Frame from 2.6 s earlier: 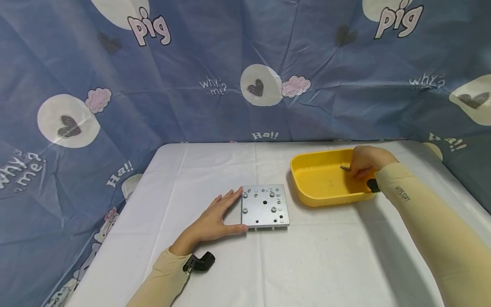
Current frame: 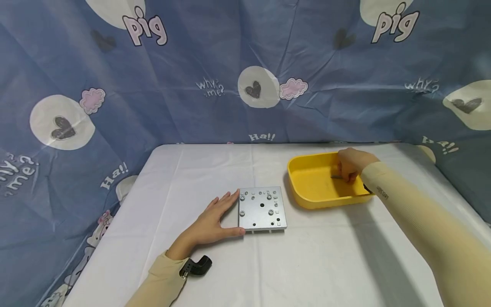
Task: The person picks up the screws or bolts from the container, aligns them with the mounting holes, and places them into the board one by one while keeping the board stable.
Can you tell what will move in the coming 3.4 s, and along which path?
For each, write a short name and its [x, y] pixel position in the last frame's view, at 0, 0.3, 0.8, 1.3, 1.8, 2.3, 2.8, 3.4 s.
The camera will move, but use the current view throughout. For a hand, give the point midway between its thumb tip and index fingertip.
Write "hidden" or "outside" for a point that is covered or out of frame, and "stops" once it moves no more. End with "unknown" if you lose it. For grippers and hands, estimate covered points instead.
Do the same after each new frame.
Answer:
small silver metal bolt: [337, 177] [338, 181] [337, 170] [323, 172] [311, 172] [296, 175] [277, 189] [265, 198]
right hand: [339, 179] [342, 181] [337, 169] [321, 168] [307, 167] [293, 171] [274, 183] [262, 193]

